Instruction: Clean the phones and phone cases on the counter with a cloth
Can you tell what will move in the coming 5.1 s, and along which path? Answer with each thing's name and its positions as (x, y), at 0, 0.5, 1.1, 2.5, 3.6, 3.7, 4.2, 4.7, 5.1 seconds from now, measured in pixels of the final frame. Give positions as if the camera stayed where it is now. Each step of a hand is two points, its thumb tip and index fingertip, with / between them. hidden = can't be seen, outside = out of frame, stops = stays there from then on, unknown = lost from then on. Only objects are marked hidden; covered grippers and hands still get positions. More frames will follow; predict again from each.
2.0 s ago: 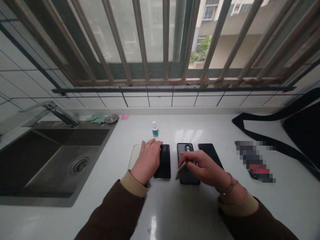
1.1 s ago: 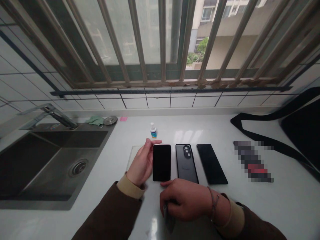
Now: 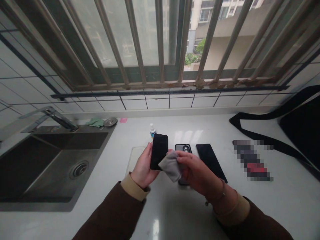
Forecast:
lilac smartphone: (159, 151) (163, 156) (163, 154) (160, 154) (166, 163) (165, 162) (161, 157) (153, 151) (155, 150)
gray cleaning cloth: (170, 165) (186, 145) (160, 161) (161, 160) (173, 146) (172, 146) (168, 150) (157, 162) (161, 160)
left hand: (152, 142)/(166, 145) (158, 143)/(171, 147) (152, 142)/(166, 142) (151, 143)/(165, 140) (163, 147)/(176, 149) (163, 147)/(174, 148) (158, 146)/(167, 144) (148, 145)/(160, 144) (150, 144)/(162, 143)
right hand: (175, 157)/(167, 156) (189, 140)/(186, 142) (166, 171)/(153, 166) (170, 167)/(156, 165) (181, 157)/(169, 147) (180, 159)/(167, 149) (179, 160)/(164, 154) (170, 172)/(157, 175) (174, 167)/(160, 165)

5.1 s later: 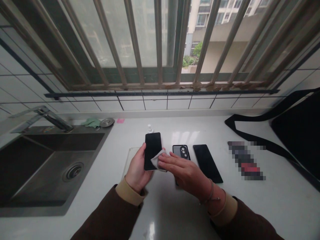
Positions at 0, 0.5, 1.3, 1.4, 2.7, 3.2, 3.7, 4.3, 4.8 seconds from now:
lilac smartphone: (153, 151) (166, 164) (165, 162) (165, 163) (167, 167) (159, 153) (164, 165) (162, 165) (156, 152)
gray cleaning cloth: (158, 161) (175, 144) (177, 142) (177, 142) (171, 145) (157, 162) (167, 147) (166, 148) (157, 163)
left hand: (148, 145)/(160, 144) (163, 150)/(177, 161) (159, 149)/(175, 159) (159, 149)/(174, 156) (164, 151)/(177, 156) (151, 146)/(164, 147) (160, 149)/(171, 145) (159, 149)/(170, 146) (151, 146)/(164, 147)
right hand: (172, 167)/(158, 166) (184, 153)/(172, 143) (182, 150)/(177, 139) (181, 151)/(176, 139) (180, 156)/(168, 143) (166, 179)/(152, 172) (169, 163)/(162, 150) (169, 162)/(160, 150) (163, 177)/(154, 172)

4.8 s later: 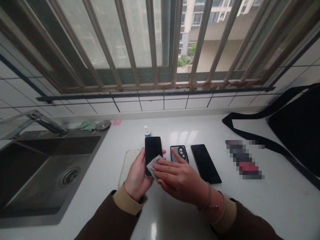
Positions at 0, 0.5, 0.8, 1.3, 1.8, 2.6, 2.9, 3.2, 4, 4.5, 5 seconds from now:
lilac smartphone: (154, 154) (163, 168) (161, 171) (162, 166) (165, 174) (167, 178) (166, 178) (165, 175) (161, 159) (171, 164) (170, 175)
gray cleaning cloth: (154, 165) (169, 144) (165, 147) (161, 153) (169, 161) (172, 164) (171, 164) (173, 161) (165, 182) (171, 168) (184, 156)
left hand: (148, 148)/(162, 149) (161, 153)/(172, 151) (161, 151)/(172, 149) (158, 150)/(169, 148) (168, 159)/(175, 157) (170, 160)/(176, 166) (169, 159)/(177, 163) (161, 153)/(177, 162) (158, 150)/(165, 154) (182, 188)/(170, 152) (181, 186)/(183, 159)
right hand: (161, 180)/(151, 176) (173, 158)/(166, 144) (168, 168)/(159, 156) (169, 169)/(158, 160) (174, 153)/(175, 146) (175, 151)/(175, 153) (172, 153)/(175, 148) (176, 150)/(179, 154) (163, 172)/(167, 173) (177, 156)/(180, 160) (178, 145)/(180, 153)

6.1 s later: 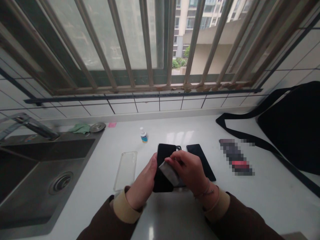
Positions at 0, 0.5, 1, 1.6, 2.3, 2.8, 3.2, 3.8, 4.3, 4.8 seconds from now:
lilac smartphone: (164, 169) (169, 172) (163, 166) (157, 161) (161, 182) (161, 192) (159, 166) (166, 176) (152, 164) (157, 172)
gray cleaning cloth: (170, 173) (179, 155) (169, 174) (179, 154) (169, 176) (172, 170) (165, 188) (165, 174) (152, 160) (158, 145)
left hand: (156, 157)/(162, 152) (159, 157)/(172, 159) unknown
right hand: (167, 160)/(170, 162) (181, 144)/(183, 147) (166, 164)/(167, 167) (178, 151)/(179, 155) (174, 163)/(177, 166) (177, 155)/(181, 160) (174, 187)/(175, 179) (163, 163)/(168, 164) (153, 191)/(149, 172) (155, 179)/(156, 151)

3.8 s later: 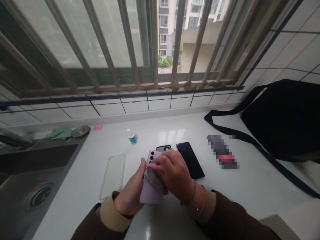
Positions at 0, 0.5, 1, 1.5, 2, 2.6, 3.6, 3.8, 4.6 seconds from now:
lilac smartphone: (151, 180) (135, 169) (137, 179) (126, 165) (137, 177) (115, 174) (115, 168) (122, 168) (113, 175)
gray cleaning cloth: (153, 177) (139, 164) (146, 147) (137, 175) (147, 147) (151, 173) (144, 180) (145, 183) (149, 210)
clear phone case: (113, 176) (113, 176) (113, 176) (113, 176) (113, 176) hidden (125, 163) (132, 162) hidden
left hand: (148, 158)/(164, 165) (134, 156)/(149, 154) (143, 156)/(155, 150) (128, 153)/(144, 150) (141, 154)/(153, 152) (122, 158)/(120, 149) (125, 164)/(114, 165) (131, 163)/(120, 165) (153, 162)/(147, 166)
right hand: (151, 166)/(156, 166) (140, 197)/(137, 176) (143, 182)/(144, 154) (141, 207)/(136, 188) (151, 167)/(145, 155) (157, 164)/(152, 164) (152, 176)/(149, 179) (153, 179)/(150, 181) (160, 199)/(155, 205)

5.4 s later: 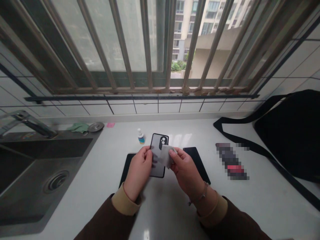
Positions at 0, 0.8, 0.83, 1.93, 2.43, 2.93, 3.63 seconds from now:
gray cleaning cloth: (166, 156) (165, 160) (165, 160) (169, 158) (166, 156) (162, 150) (151, 165)
black-rimmed translucent phone case: (158, 155) (151, 163) (151, 163) (146, 162) (145, 160) (157, 174) (152, 168)
left hand: (152, 150)/(154, 150) (160, 157)/(162, 153) (161, 158)/(162, 153) (153, 154)/(159, 152) (151, 152)/(157, 150) (156, 154)/(166, 152) (149, 152)/(164, 154)
right hand: (169, 150)/(166, 150) (167, 151)/(166, 154) (166, 151)/(166, 154) (173, 146)/(171, 158) (169, 148)/(166, 151) (164, 162)/(155, 156) (157, 174)/(145, 172)

